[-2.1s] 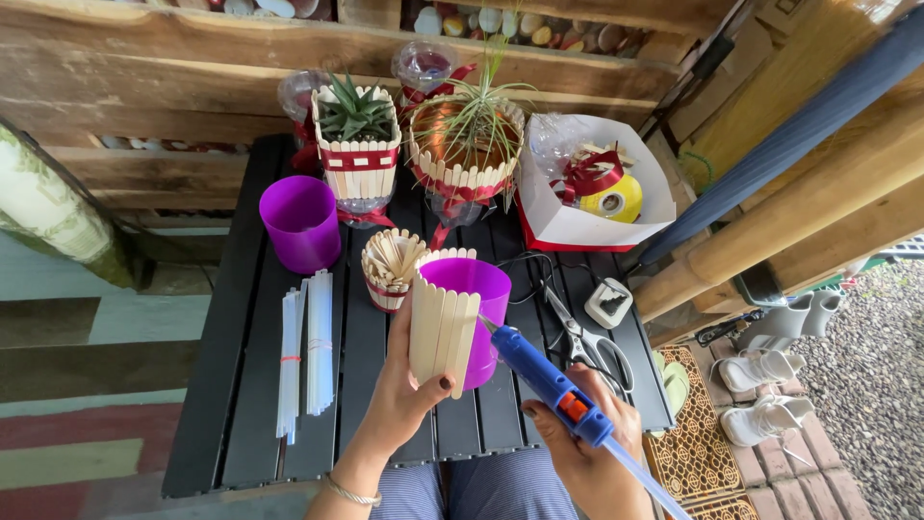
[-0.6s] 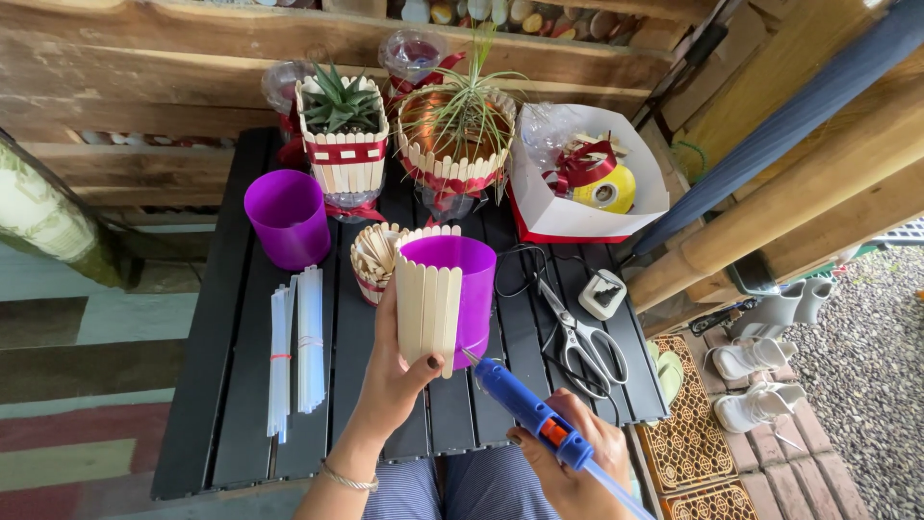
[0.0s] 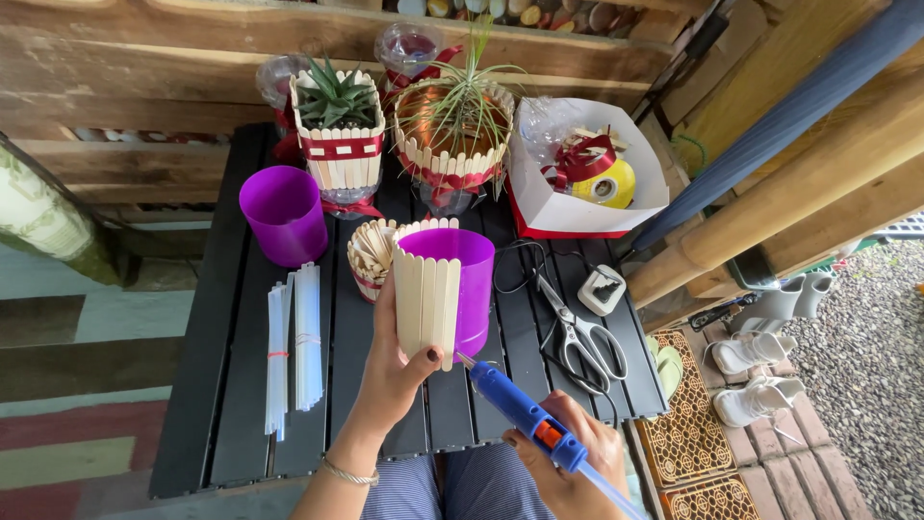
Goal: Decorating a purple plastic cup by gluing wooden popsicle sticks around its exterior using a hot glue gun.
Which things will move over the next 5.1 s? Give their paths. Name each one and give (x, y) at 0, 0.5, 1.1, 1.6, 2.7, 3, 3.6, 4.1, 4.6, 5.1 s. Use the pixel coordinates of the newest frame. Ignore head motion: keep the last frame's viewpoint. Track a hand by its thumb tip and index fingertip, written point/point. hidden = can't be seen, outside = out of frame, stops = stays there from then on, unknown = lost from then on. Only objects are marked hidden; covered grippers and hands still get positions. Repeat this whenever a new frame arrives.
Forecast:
purple cup partly covered with popsicle sticks: (443, 293) (445, 296) (442, 297) (450, 319) (448, 311) (444, 309) (428, 348) stops
blue hot glue gun: (524, 413) (523, 414) (524, 412) (540, 375) (536, 386) (527, 398) (564, 367) (529, 354) (525, 360) (521, 360)
left hand: (434, 351)/(398, 265) (435, 352)/(401, 266) (432, 356)/(398, 269) (437, 375)/(410, 286) (434, 368)/(405, 280) (432, 365)/(402, 278) (431, 400)/(405, 315) (488, 464)/(464, 448) (541, 486)/(538, 461) (536, 480)/(535, 457)
right hand: (509, 434)/(542, 434) (507, 435)/(540, 434) (507, 432)/(539, 431) (522, 397)/(550, 384) (513, 410)/(545, 399) (509, 421)/(545, 420) (541, 390)/(534, 375) (508, 381)/(522, 360) (495, 383)/(504, 382) (495, 386)/(507, 374)

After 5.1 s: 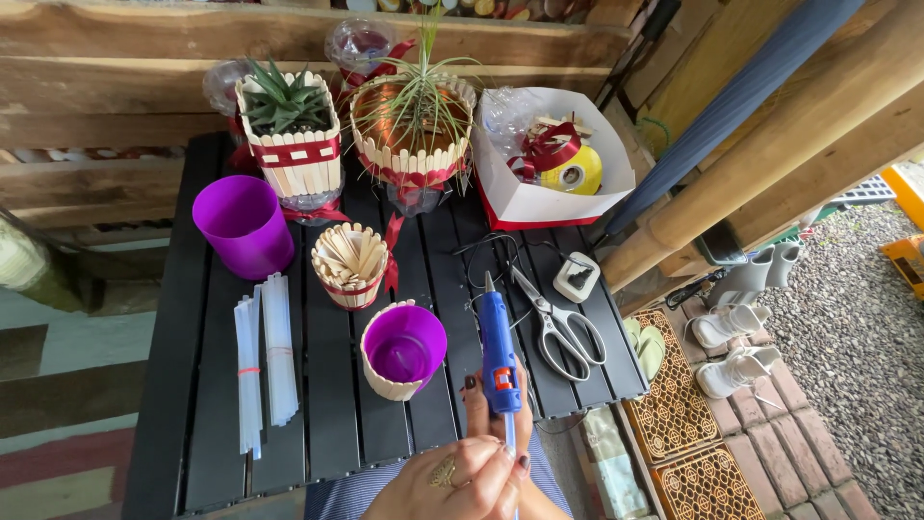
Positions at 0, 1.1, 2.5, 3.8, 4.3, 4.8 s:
blue hot glue gun: (498, 354) (496, 361) (582, 369) (519, 371) (514, 381) (510, 399)
left hand: (516, 474)/(512, 451) (509, 448)/(519, 438) (418, 381)/(400, 325) (412, 372)/(389, 317) (405, 366)/(384, 315) (398, 355)/(378, 310)
right hand: (474, 382)/(486, 370) (512, 373)/(496, 362) (579, 395)/(556, 369) (518, 398)/(509, 394) (513, 410)/(509, 405) (511, 431)/(506, 424)

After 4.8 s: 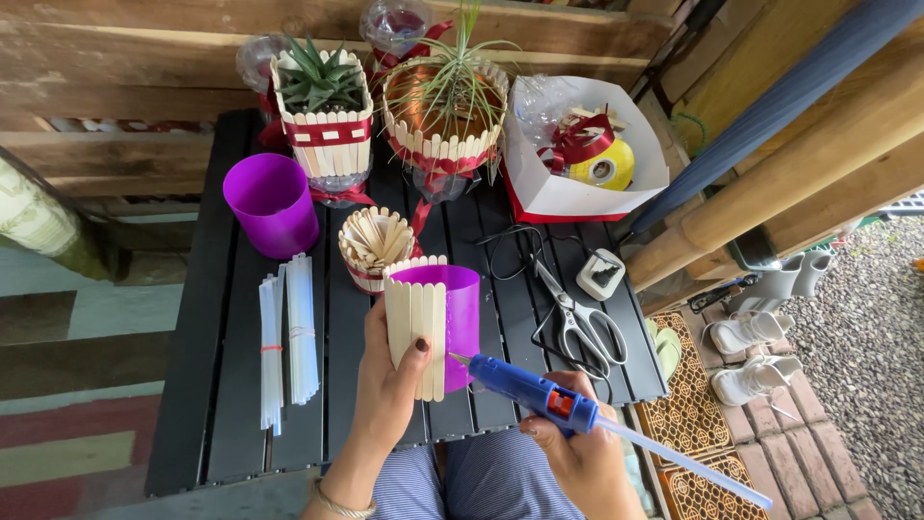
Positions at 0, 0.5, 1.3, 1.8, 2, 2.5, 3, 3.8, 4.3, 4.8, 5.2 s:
purple cup partly covered with popsicle sticks: (432, 326) (421, 317) (420, 314) (436, 338) (432, 340) (400, 373) stops
blue hot glue gun: (530, 393) (526, 393) (523, 408) (550, 363) (542, 363) (496, 317) (484, 307) (493, 345) stops
left hand: (422, 342)/(402, 296) (414, 333)/(393, 286) (415, 329)/(394, 284) (427, 357)/(406, 297) (424, 358)/(401, 298) (393, 411)/(378, 335) (393, 406)/(380, 339) (403, 397)/(388, 334) stops
right hand: (534, 426)/(526, 418) (522, 423)/(538, 390) (517, 439)/(539, 402) (546, 397)/(554, 369) (542, 392)/(550, 361) (493, 330)/(504, 326) (499, 345)/(499, 296) (433, 235)/(427, 226) (424, 210)/(419, 217) (406, 226)/(405, 219) (412, 207)/(405, 210)

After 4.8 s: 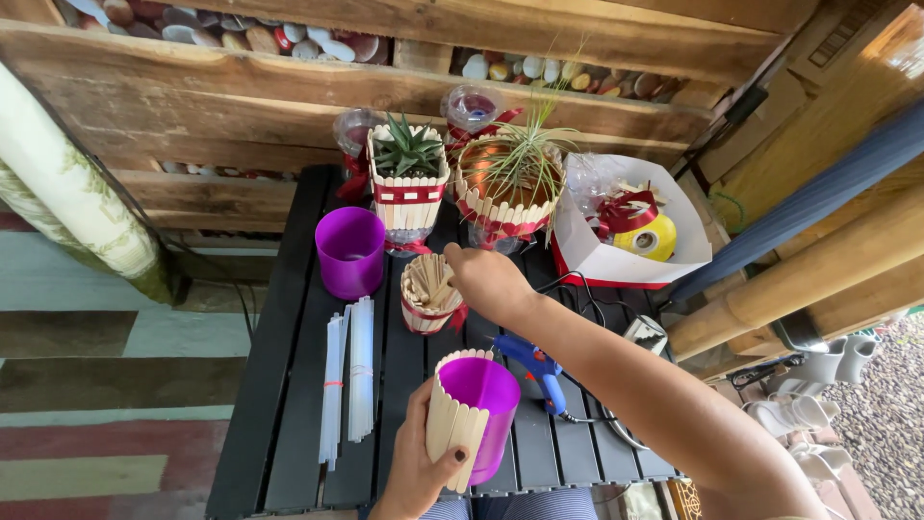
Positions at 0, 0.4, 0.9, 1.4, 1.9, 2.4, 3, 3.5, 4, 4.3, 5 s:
purple cup partly covered with popsicle sticks: (474, 419) (471, 418) (465, 409) (485, 389) (485, 391) stops
wooden popsicle stick: (445, 277) (443, 289) (494, 279) (532, 430) (514, 406) (506, 403) stops
left hand: (462, 442)/(444, 379) (460, 444)/(444, 379) (457, 433)/(439, 375) (488, 405)/(458, 354) (497, 411)/(455, 352) (502, 418)/(455, 352) (494, 414)/(455, 355) (499, 418)/(455, 355) (504, 421)/(458, 355) stops
right hand: (461, 280)/(463, 274) (471, 264)/(465, 266) (530, 243)/(508, 241) (555, 372)/(548, 365) (526, 348)/(523, 344) (514, 347)/(509, 342) (509, 344)/(502, 341) (508, 347)/(502, 344) (510, 345)/(502, 345) (509, 346)/(502, 347) (510, 471)/(526, 383)

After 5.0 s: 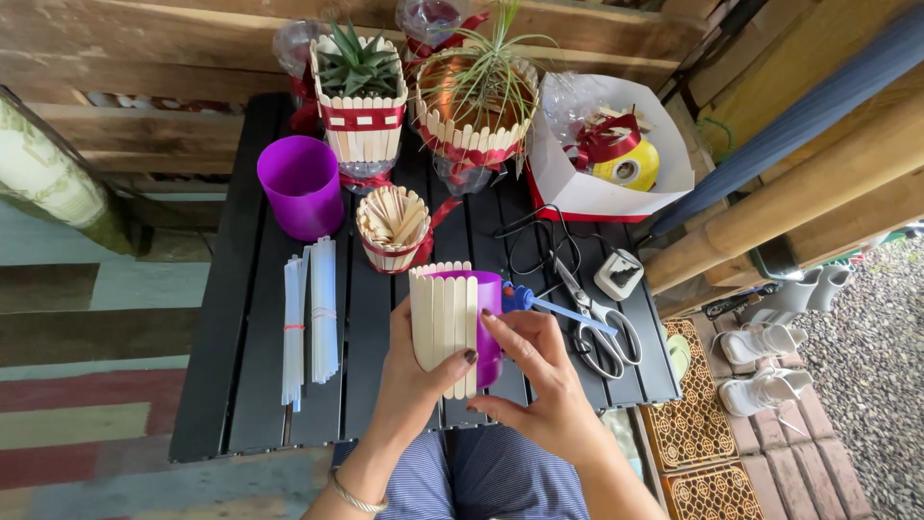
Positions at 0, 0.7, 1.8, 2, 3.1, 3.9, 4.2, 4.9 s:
purple cup partly covered with popsicle sticks: (455, 329) (456, 329) (463, 336) (457, 327) (483, 420) (461, 368) (463, 333) (473, 331)
wooden popsicle stick: (471, 337) (474, 337) (485, 352) (478, 344) hidden (486, 407) (478, 353) (480, 352)
left hand: (468, 354)/(430, 290) (469, 354)/(431, 291) (471, 383)/(436, 299) (469, 389)/(423, 297) (490, 500)/(474, 345) (469, 412)/(432, 284) (467, 368)/(433, 286) (458, 351)/(442, 287)
right hand: (471, 403)/(488, 316) (471, 399)/(483, 317) (485, 336)/(483, 315) (479, 338)/(476, 301) (478, 470)/(485, 377) (456, 458)/(450, 357) (457, 410)/(472, 310) (455, 400)/(482, 317)

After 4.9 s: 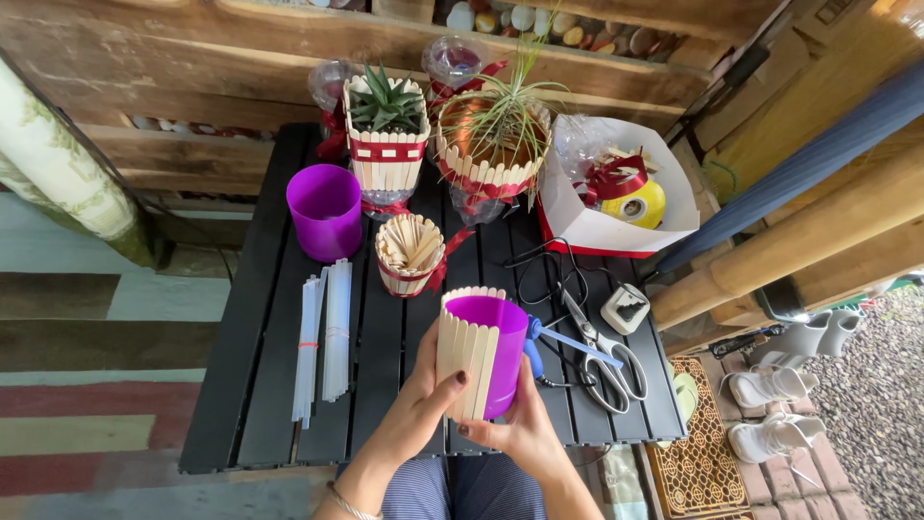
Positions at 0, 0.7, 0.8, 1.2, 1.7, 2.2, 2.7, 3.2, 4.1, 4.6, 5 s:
purple cup partly covered with popsicle sticks: (481, 354) (476, 364) (477, 365) (478, 364) (472, 356) (480, 358) (479, 356) (426, 332) (450, 325) (462, 330) (458, 334)
blue hot glue gun: (533, 335) (533, 335) (533, 335) (533, 335) (533, 335) (533, 335) (533, 335) (533, 335) (589, 360) (591, 362) (559, 392)
wooden popsicle stick: (487, 376) (498, 389) (502, 390) (508, 388) (495, 374) (499, 373) (467, 366) (440, 360) (450, 345) (467, 352) (464, 358)
left hand: (466, 372)/(452, 310) (486, 410)/(449, 313) (490, 411)/(450, 314) (496, 407)/(448, 313) (487, 394)/(442, 309) (487, 398)/(446, 306) (504, 413)/(432, 312) (446, 399)/(408, 317) (448, 365)/(433, 300) (462, 381)/(443, 303) (458, 377)/(440, 306)
right hand: (460, 422)/(489, 341) (498, 374)/(487, 333) (499, 376)/(489, 337) (491, 376)/(497, 363) (493, 367)/(478, 324) (498, 383)/(483, 314) (472, 376)/(458, 316) (540, 367)/(540, 345) (568, 386)/(573, 370) (568, 395)/(561, 360) (527, 410)/(522, 401)

